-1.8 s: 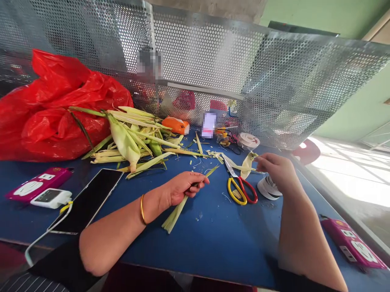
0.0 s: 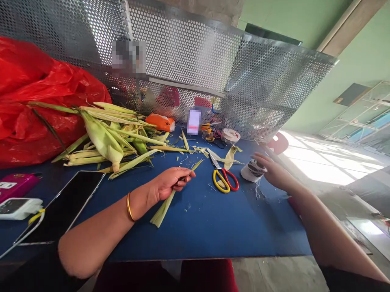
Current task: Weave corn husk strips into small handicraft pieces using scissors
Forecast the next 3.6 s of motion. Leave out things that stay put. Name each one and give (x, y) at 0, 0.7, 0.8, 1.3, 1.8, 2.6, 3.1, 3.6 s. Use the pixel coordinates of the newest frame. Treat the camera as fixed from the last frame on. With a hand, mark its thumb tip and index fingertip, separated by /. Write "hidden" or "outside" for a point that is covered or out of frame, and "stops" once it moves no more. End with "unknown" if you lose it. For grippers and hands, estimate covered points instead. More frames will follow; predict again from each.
bundle of narrow corn husk strips: (173, 193) (173, 193) (173, 194) (173, 193) (173, 193) (173, 194) (173, 193) (178, 207)
left hand: (193, 172)/(193, 178) (193, 172)/(193, 178) (193, 173)/(193, 178) (194, 173)/(194, 178) (193, 173)/(194, 178) (192, 173)/(194, 178) (193, 173)/(194, 179) (199, 186)/(199, 189)
right hand: (267, 171)/(251, 158) (253, 180)/(250, 183) (252, 180)/(251, 182) (256, 181)/(256, 182) (254, 182)/(254, 185) (265, 180)/(267, 184) (256, 167)/(259, 172) (200, 195)/(199, 198)

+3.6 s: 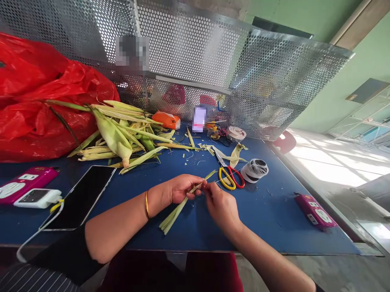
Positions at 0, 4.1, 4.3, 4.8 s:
bundle of narrow corn husk strips: (185, 201) (190, 207) stops
scissors with yellow and red handles: (226, 168) (236, 146) (251, 164) (246, 151)
left hand: (205, 182)/(205, 185) (210, 205)/(209, 212) stops
right hand: (207, 190)/(205, 193) (242, 145)/(236, 146) (256, 165)/(244, 167) (247, 152)/(242, 152)

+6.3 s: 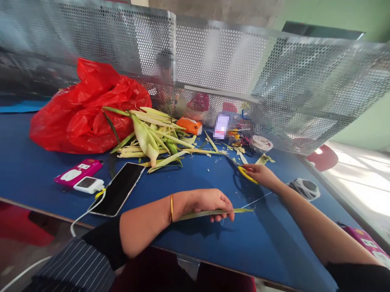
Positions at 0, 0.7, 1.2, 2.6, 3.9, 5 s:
bundle of narrow corn husk strips: (211, 213) (211, 214) (211, 213) (201, 187) (200, 187) (208, 184)
scissors with yellow and red handles: (243, 170) (254, 171) (251, 178) (284, 230) (262, 177) (262, 177)
length of white thread: (250, 203) (251, 204) (251, 205) (240, 181) (224, 180) (231, 175)
left hand: (233, 213)/(232, 221) (234, 215)/(231, 222) (232, 212)/(230, 220) (219, 172)/(218, 177) (220, 172)/(218, 177) (224, 176)/(224, 182)
right hand: (241, 173)/(240, 168) (252, 172)/(251, 169) (247, 178)/(245, 173) (291, 224)/(271, 232) (237, 176)/(233, 174) (238, 176)/(234, 179)

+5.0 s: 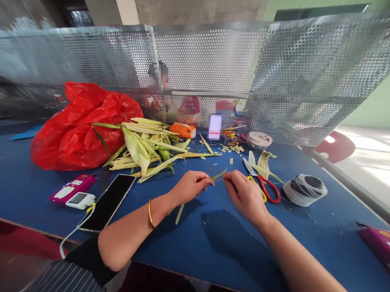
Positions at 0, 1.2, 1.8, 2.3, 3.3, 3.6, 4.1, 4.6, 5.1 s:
bundle of narrow corn husk strips: (196, 191) (193, 189) (193, 185) (197, 185) (210, 219) (209, 223) (215, 222) (213, 214) (210, 215)
length of white thread: (219, 180) (209, 188) (213, 186) (218, 184) (222, 210) (223, 214) (223, 210) (221, 201) (225, 206)
left hand: (212, 182)/(214, 188) (209, 182)/(210, 189) (207, 174)/(210, 181) (212, 179)/(215, 185) (223, 221)/(222, 232) (226, 228)/(224, 236) (224, 224)/(223, 235) (221, 215)/(223, 224) (220, 214)/(219, 222)
right hand: (226, 181)/(223, 185) (215, 195)/(211, 202) (216, 188)/(219, 196) (222, 182)/(223, 189) (217, 189)/(214, 196) (223, 204)/(222, 210) (219, 196)/(221, 201) (217, 189)/(221, 195) (221, 189)/(227, 197)

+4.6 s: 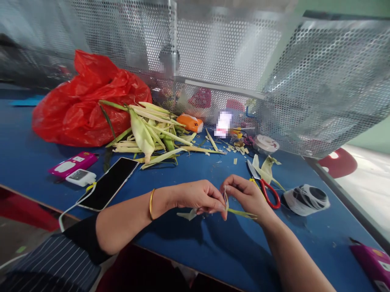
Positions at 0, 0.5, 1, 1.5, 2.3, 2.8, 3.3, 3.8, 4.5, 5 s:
bundle of narrow corn husk strips: (216, 209) (213, 209) (213, 208) (213, 212) (212, 208) (216, 205) (206, 183) stops
length of white thread: (226, 197) (230, 203) (230, 196) (231, 204) (223, 193) (227, 199) (218, 183) (218, 182) (224, 180) (217, 180)
left hand: (225, 211)/(226, 220) (224, 210)/(221, 217) (224, 208)/(225, 216) (227, 213)/(224, 220) (226, 209)/(216, 214) (227, 203)/(227, 212) (218, 174)/(217, 179) (215, 177)/(217, 181) (220, 176)/(221, 181) (218, 176)/(218, 181)
right hand: (223, 185)/(225, 192) (228, 186)/(232, 195) (231, 187)/(234, 194) (231, 199)/(233, 205) (227, 183)/(232, 193) (221, 187)/(226, 195) (219, 188)/(224, 197) (223, 193)/(220, 200) (228, 179)/(229, 187) (221, 191)/(217, 197)

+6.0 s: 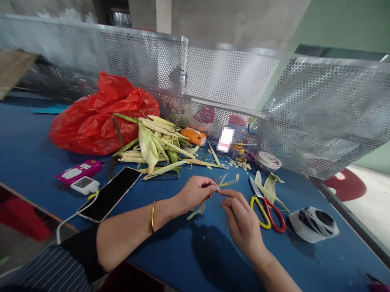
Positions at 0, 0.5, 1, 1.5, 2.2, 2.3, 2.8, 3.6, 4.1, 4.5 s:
bundle of narrow corn husk strips: (209, 196) (212, 200) (208, 205) (208, 207) (212, 214) (210, 219) (205, 223) (203, 224) (200, 224) (197, 228)
length of white thread: (220, 196) (223, 197) (223, 194) (223, 195) (226, 197) (221, 200) (217, 202) stops
left hand: (220, 188)/(219, 194) (225, 196)/(221, 201) (222, 190)/(223, 193) (224, 192)/(223, 193) (224, 195)/(217, 206) (220, 199)/(214, 195) (215, 203)/(214, 199) (217, 205)/(218, 203) (217, 202)/(216, 204) (220, 203)/(218, 204)
right hand: (226, 205)/(222, 211) (228, 199)/(226, 209) (222, 198)/(218, 198) (220, 197)/(218, 203) (226, 198)/(225, 204) (221, 202)/(221, 208) (217, 205)/(217, 210) (218, 203)/(219, 208) (221, 202)/(218, 207) (221, 206)/(219, 212)

